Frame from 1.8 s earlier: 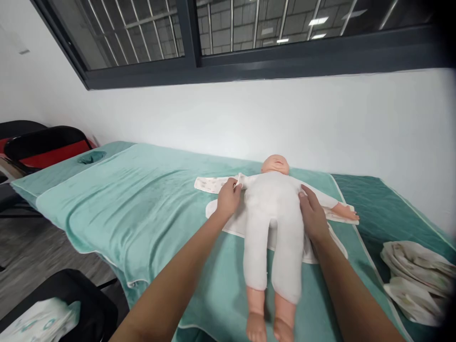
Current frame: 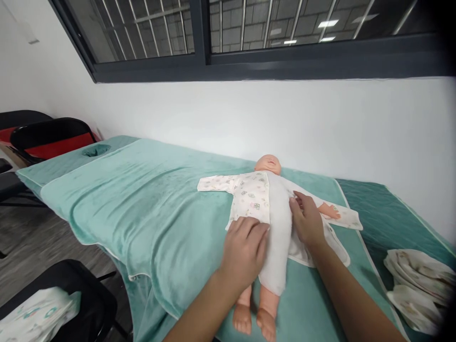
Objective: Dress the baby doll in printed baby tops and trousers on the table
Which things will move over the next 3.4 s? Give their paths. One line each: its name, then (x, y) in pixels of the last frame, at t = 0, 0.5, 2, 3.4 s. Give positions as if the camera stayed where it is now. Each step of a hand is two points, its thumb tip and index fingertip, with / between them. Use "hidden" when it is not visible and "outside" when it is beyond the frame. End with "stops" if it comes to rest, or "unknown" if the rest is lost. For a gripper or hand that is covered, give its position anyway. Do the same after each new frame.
baby doll: (271, 220) (266, 218) (260, 216) (259, 217)
left hand: (262, 235)/(270, 229) (235, 234)/(239, 227) (245, 217)/(249, 204) (200, 187)/(203, 177)
right hand: (292, 200)/(293, 191) (263, 174)/(269, 178) (280, 204)/(275, 203) (285, 201)/(285, 211)

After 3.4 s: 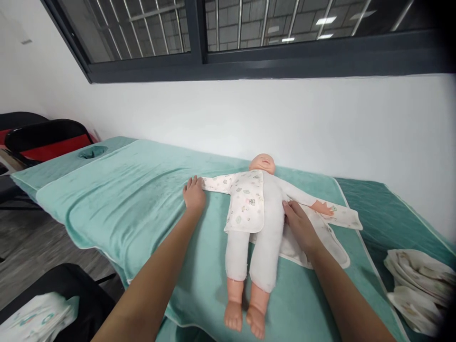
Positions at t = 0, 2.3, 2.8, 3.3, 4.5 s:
printed baby top: (251, 199) (280, 212) (281, 212) (268, 202) (262, 204)
left hand: (198, 189)/(202, 178) (302, 193)/(309, 190) (306, 205)/(295, 203) (299, 171)/(293, 180) (268, 173)/(271, 171)
right hand: (284, 202)/(284, 212) (313, 203)/(315, 209) (355, 196)/(361, 207) (289, 215)/(285, 196) (305, 209)/(305, 210)

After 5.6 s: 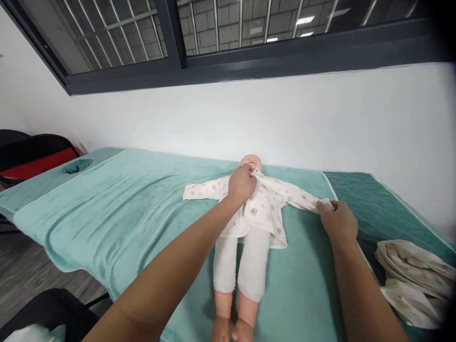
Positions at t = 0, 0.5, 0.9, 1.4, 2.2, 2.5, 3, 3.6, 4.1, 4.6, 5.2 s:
baby doll: (247, 223) (247, 223) (247, 223) (247, 223) (247, 223) (247, 220) (250, 209) (249, 215) stops
printed baby top: (255, 204) (255, 205) (250, 202) (252, 202) (252, 202) (252, 203) (254, 194) (253, 195) (250, 199) stops
printed baby trousers: (416, 280) (416, 280) (416, 280) (416, 280) (416, 280) (416, 280) (416, 280) (416, 280) (416, 280) (411, 323) hidden
left hand: (250, 177)/(254, 174) (248, 177)/(252, 172) (221, 204)/(226, 200) (219, 236)/(220, 228) (207, 234)/(213, 224) (221, 201)/(226, 201) (232, 183)/(238, 184) (195, 184)/(191, 176) (197, 224)/(197, 216) (209, 278)/(223, 249) unknown

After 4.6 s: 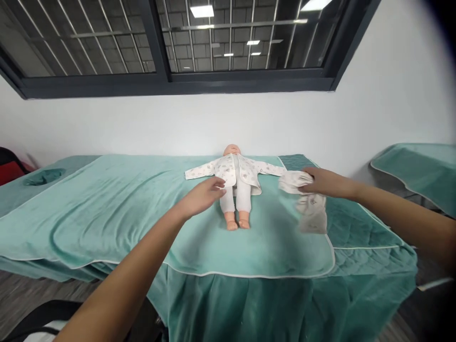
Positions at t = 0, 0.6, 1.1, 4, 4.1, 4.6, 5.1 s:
printed baby trousers: (306, 195) (226, 195) (234, 209) (231, 189) (234, 196) (238, 229) (238, 230)
left hand: (228, 190)/(229, 185) (224, 166)/(221, 148) (226, 164)/(225, 147) (219, 161)/(231, 156) (221, 160)/(234, 160) (244, 206)/(245, 208) (251, 211)/(250, 211)
right hand: (300, 182)/(301, 179) (247, 177)/(246, 166) (237, 166)/(228, 154) (242, 164)/(228, 172) (244, 166)/(230, 171) (251, 215)/(244, 214) (253, 212)/(247, 211)

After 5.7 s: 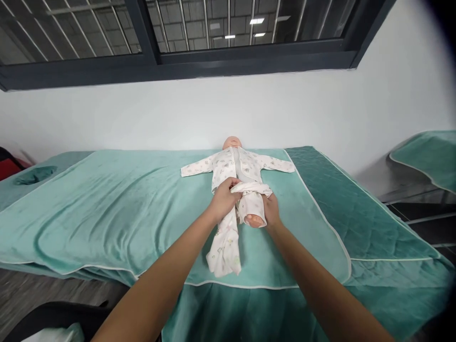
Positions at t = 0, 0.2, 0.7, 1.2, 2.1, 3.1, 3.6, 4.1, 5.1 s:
printed baby trousers: (237, 217) (235, 212) (225, 215) (227, 208) (228, 208) (225, 207) (230, 201) (226, 202) (230, 205)
left hand: (241, 195)/(244, 186) (236, 188)/(236, 180) (230, 191)/(228, 187) (227, 183)/(229, 184) (223, 182)/(221, 185) (221, 187)/(220, 185) (230, 190)/(229, 183) (218, 185)/(221, 181) (215, 184)/(220, 180)
right hand: (256, 193)/(255, 190) (255, 188)/(254, 187) (243, 194)/(241, 186) (229, 182)/(229, 183) (230, 179)/(230, 179) (226, 199)/(219, 192) (230, 183)/(225, 178) (228, 198)/(220, 191) (228, 198)/(218, 189)

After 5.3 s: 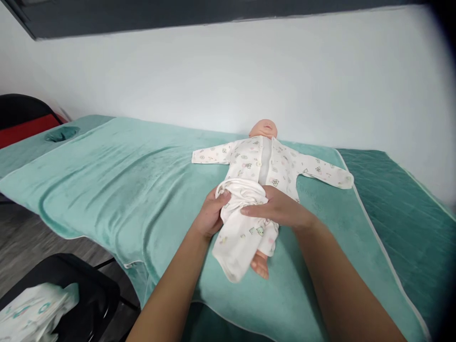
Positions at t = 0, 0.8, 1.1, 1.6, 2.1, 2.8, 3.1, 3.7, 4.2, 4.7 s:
printed baby trousers: (244, 223) (242, 216) (245, 218) (250, 215) (245, 217) (248, 222) (249, 235) (248, 259) (249, 261) (237, 259)
left hand: (233, 190)/(239, 184) (236, 197)/(240, 186) (242, 202)/(244, 187) (247, 210)/(247, 187) (236, 199)/(244, 188) (245, 208)/(243, 192) (244, 233)/(243, 219) (235, 288)/(234, 268) (238, 300)/(235, 278) (218, 291)/(209, 276)
right hand: (244, 211)/(235, 199) (245, 216)/(233, 194) (246, 209)/(236, 193) (250, 197)/(243, 181) (243, 212)/(232, 189) (248, 208)/(236, 194) (245, 221)/(240, 209) (249, 225)/(245, 221) (246, 229)/(245, 222) (247, 244)/(249, 228)

